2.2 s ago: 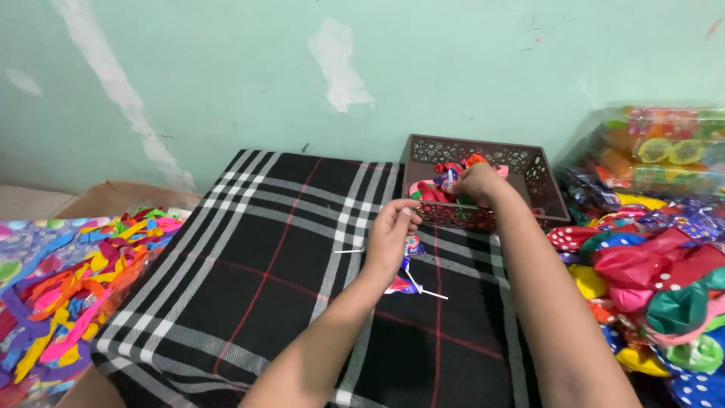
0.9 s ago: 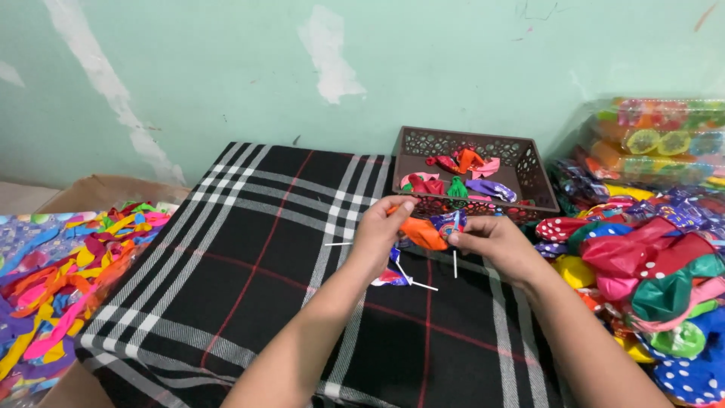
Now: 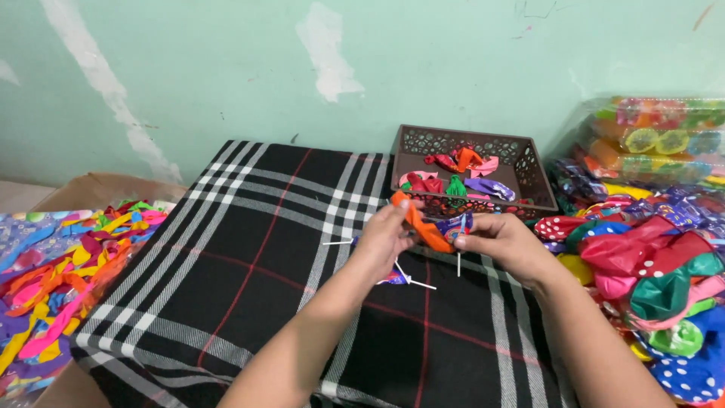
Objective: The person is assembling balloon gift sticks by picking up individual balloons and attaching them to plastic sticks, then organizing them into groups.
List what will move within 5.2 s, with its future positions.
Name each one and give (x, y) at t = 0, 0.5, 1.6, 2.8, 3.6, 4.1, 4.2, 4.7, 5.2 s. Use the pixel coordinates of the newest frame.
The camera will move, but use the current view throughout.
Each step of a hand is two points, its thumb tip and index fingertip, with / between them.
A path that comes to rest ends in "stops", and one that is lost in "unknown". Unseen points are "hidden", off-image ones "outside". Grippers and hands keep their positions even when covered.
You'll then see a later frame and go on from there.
plain orange balloon: (428, 231) (429, 234) (432, 266) (436, 275) (413, 287) (426, 272) (427, 274) (439, 249) (468, 242)
purple-wrapped lollipop: (457, 228) (516, 189) (441, 209) (459, 212) (443, 221) (449, 212) (450, 215) (460, 214) (512, 198)
left hand: (404, 200)/(417, 202) (442, 226)/(432, 216) (449, 231)/(446, 232) (445, 227)/(454, 231) (436, 224)/(434, 219) (450, 232)/(439, 260) (451, 237)/(441, 257) (452, 244)/(453, 240) (455, 259)/(454, 264)
right hand: (449, 244)/(449, 242) (506, 204)/(509, 196) (457, 221)/(459, 211) (465, 226)/(469, 229) (447, 240)/(451, 243) (464, 224)/(464, 220) (463, 224)/(457, 197) (457, 224)/(473, 222) (505, 203)/(516, 199)

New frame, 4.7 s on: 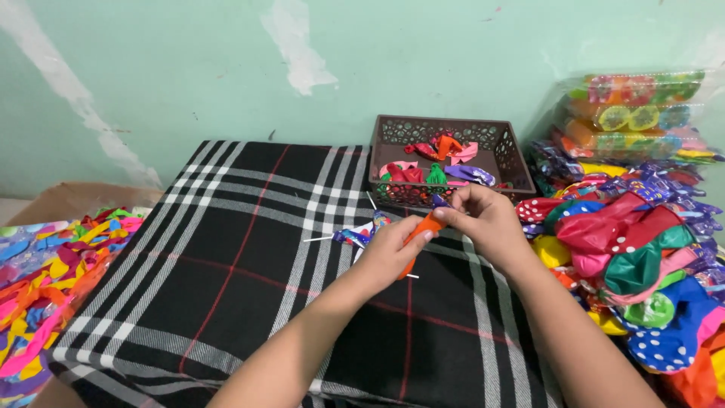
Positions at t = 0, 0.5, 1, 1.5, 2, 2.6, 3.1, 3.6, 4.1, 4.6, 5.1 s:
plain orange balloon: (418, 240) (447, 232) (606, 240) (610, 253) stops
purple-wrapped lollipop: (438, 204) (489, 184) (673, 212) hidden hidden hidden hidden hidden hidden hidden hidden
purple-wrapped lollipop: hidden hidden (372, 272) (360, 267) (383, 245) (399, 204) (410, 211) (412, 210) (423, 213) (424, 198) (417, 202)
left hand: (431, 234)/(433, 230) (436, 249)/(435, 254) (348, 181)/(359, 175) (353, 189)/(364, 182) (382, 205)/(394, 200) (405, 210)/(397, 214) (401, 209)/(398, 208) (402, 210)/(400, 213) (401, 215)/(402, 201) (409, 216)/(410, 200) (413, 220)/(407, 204)
right hand: (436, 214)/(451, 211) (482, 191)/(493, 185) (662, 202)/(696, 191) (377, 274)/(370, 261) (398, 257)/(398, 255) (412, 223)/(409, 212) (419, 216)/(425, 221) (416, 210)/(425, 233) (417, 214)/(422, 226) (430, 208)/(427, 206) (417, 212)/(425, 213)

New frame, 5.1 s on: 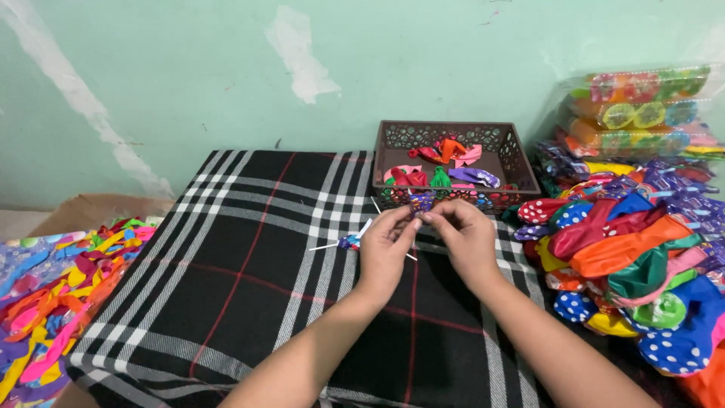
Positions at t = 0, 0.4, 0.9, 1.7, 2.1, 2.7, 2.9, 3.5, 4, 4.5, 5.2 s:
purple-wrapped lollipop: (421, 204) (420, 205) (423, 207) (431, 145) (420, 188) (462, 184) (447, 193) (460, 185) (447, 186) (427, 199) (426, 194)
red balloon: (427, 153) (427, 153) (427, 153) (418, 157) (406, 216) (422, 197) (417, 206) (422, 227) (419, 241) (410, 245) (408, 254)
left hand: (418, 222)/(412, 206) (416, 222)/(409, 201) (417, 227)/(399, 187) (379, 211)/(378, 191) (431, 230)/(404, 188) (387, 202)/(383, 194) (396, 206)/(389, 200) (427, 224)/(420, 201) (427, 225)/(430, 196) (414, 215)/(413, 196) (424, 222)/(418, 209)
right hand: (422, 214)/(430, 216) (427, 212)/(423, 210) (422, 218)/(421, 215) (431, 149)/(440, 150) (416, 191)/(416, 194) (463, 186)/(462, 193) (450, 195)/(451, 202) (463, 190)/(461, 182) (446, 200)/(447, 194) (432, 208)/(434, 203) (426, 208)/(428, 197)

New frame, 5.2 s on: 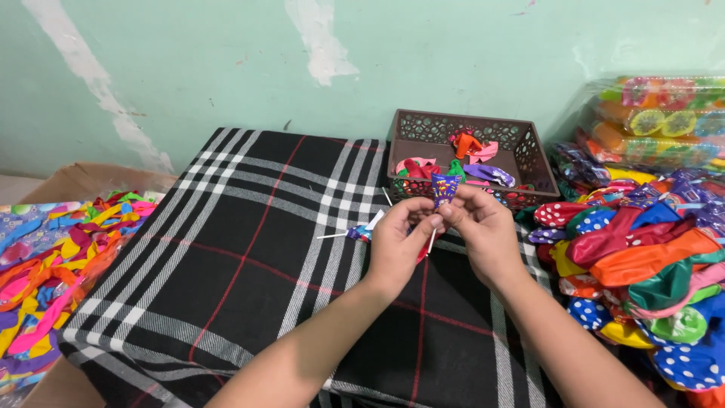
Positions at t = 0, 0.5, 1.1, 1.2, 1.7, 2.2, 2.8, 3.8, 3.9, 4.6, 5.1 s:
purple-wrapped lollipop: (444, 190) (478, 175) (484, 175) (478, 179) (454, 197) (436, 189) (448, 194) (447, 210) (443, 214) (448, 203) (474, 198)
red balloon: (423, 252) (436, 236) (448, 251) (441, 250) (432, 251) (422, 245) (432, 251) (445, 271) (437, 272) (426, 252) (451, 230)
left hand: (440, 219)/(435, 206) (441, 242)/(433, 223) (453, 226)/(454, 215) (450, 222)/(451, 211) (440, 219)/(439, 207) (429, 210)/(434, 201) (438, 216)/(444, 209) (439, 225)/(437, 222) (435, 223)/(434, 219) (448, 230)/(442, 220) (449, 237)/(449, 247)
right hand: (443, 205)/(445, 194) (472, 183)/(476, 182) (473, 186)/(477, 182) (469, 193)/(476, 190) (445, 211)/(450, 205) (446, 203)/(449, 193) (450, 209)/(455, 208) (453, 213)/(456, 219) (449, 217)/(452, 223) (450, 209)/(448, 188) (458, 201)/(463, 198)

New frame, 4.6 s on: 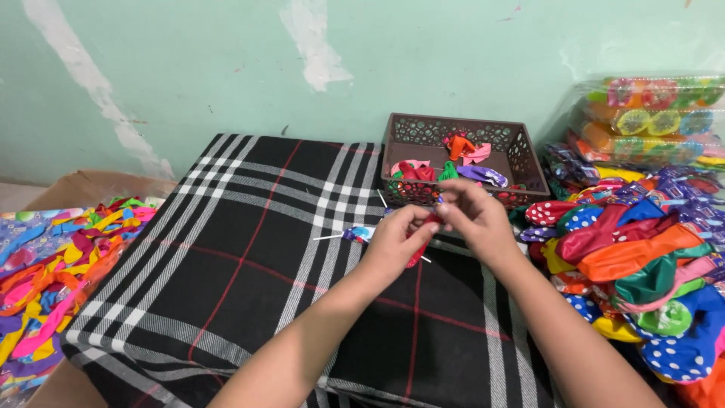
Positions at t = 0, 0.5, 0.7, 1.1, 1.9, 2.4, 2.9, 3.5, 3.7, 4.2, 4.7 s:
purple-wrapped lollipop: (441, 203) (465, 197) (493, 200) (676, 186) hidden hidden hidden hidden hidden hidden hidden
red balloon: (418, 249) (444, 228) (469, 239) (610, 228) (599, 241) stops
purple-wrapped lollipop: hidden hidden hidden (403, 243) (393, 224) (417, 207) (424, 199) (414, 200) (416, 203) (449, 135) (427, 137)
orange polka-dot balloon: (459, 146) (459, 146) (459, 146) (459, 146) (459, 146) (459, 146) (459, 146) (459, 146) (459, 146) (458, 155) (412, 164)
left hand: (441, 229)/(435, 219) (442, 236)/(443, 246) (450, 238)/(453, 241) (399, 201)/(410, 196) (373, 184)/(378, 177) (418, 211)/(409, 210) (417, 208)/(418, 203) (423, 217)/(411, 207) (418, 223)/(407, 182) (391, 203)/(388, 171) (406, 207)/(398, 170)
right hand: (442, 208)/(441, 188) (450, 200)/(455, 197) (472, 206)/(480, 195) (649, 192)/(682, 167) (405, 234)/(405, 230) (420, 216)/(422, 213) (432, 205)/(428, 205) (424, 210)/(421, 210) (417, 216)/(418, 214) (449, 139)/(456, 141) (430, 148)/(429, 154)

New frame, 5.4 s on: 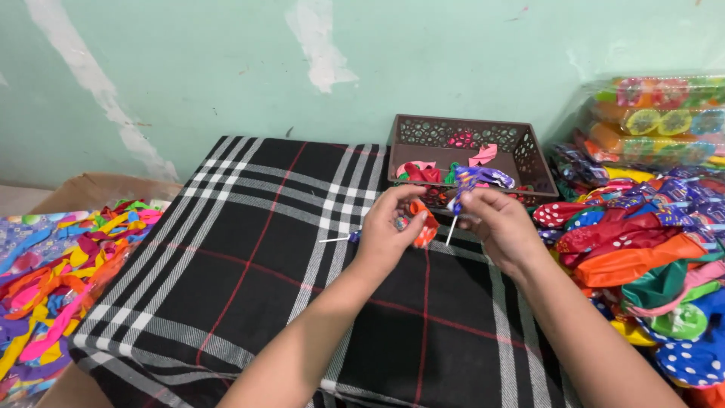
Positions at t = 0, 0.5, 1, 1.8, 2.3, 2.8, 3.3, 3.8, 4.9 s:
purple-wrapped lollipop: (462, 190) (505, 181) (459, 201) (445, 198) (440, 192) (448, 199) (448, 203) (451, 202) (681, 185)
orange polka-dot balloon: (423, 226) (429, 237) (425, 244) (420, 246) (427, 247) (434, 258) (441, 263) (436, 260) (605, 219)
left hand: (426, 214)/(421, 185) (438, 218)/(434, 177) (439, 223)/(438, 183) (436, 222)/(422, 183) (436, 216)/(420, 187) (442, 221)/(433, 198) (438, 220)/(439, 213) (445, 221)/(450, 217) (381, 190)/(392, 182)
right hand: (465, 198)/(461, 201) (493, 193)/(493, 182) (449, 211)/(450, 208) (441, 212)/(443, 219) (444, 214)/(443, 211) (456, 208)/(457, 209) (458, 211)/(458, 214) (458, 209)/(460, 214) (660, 186)/(676, 168)

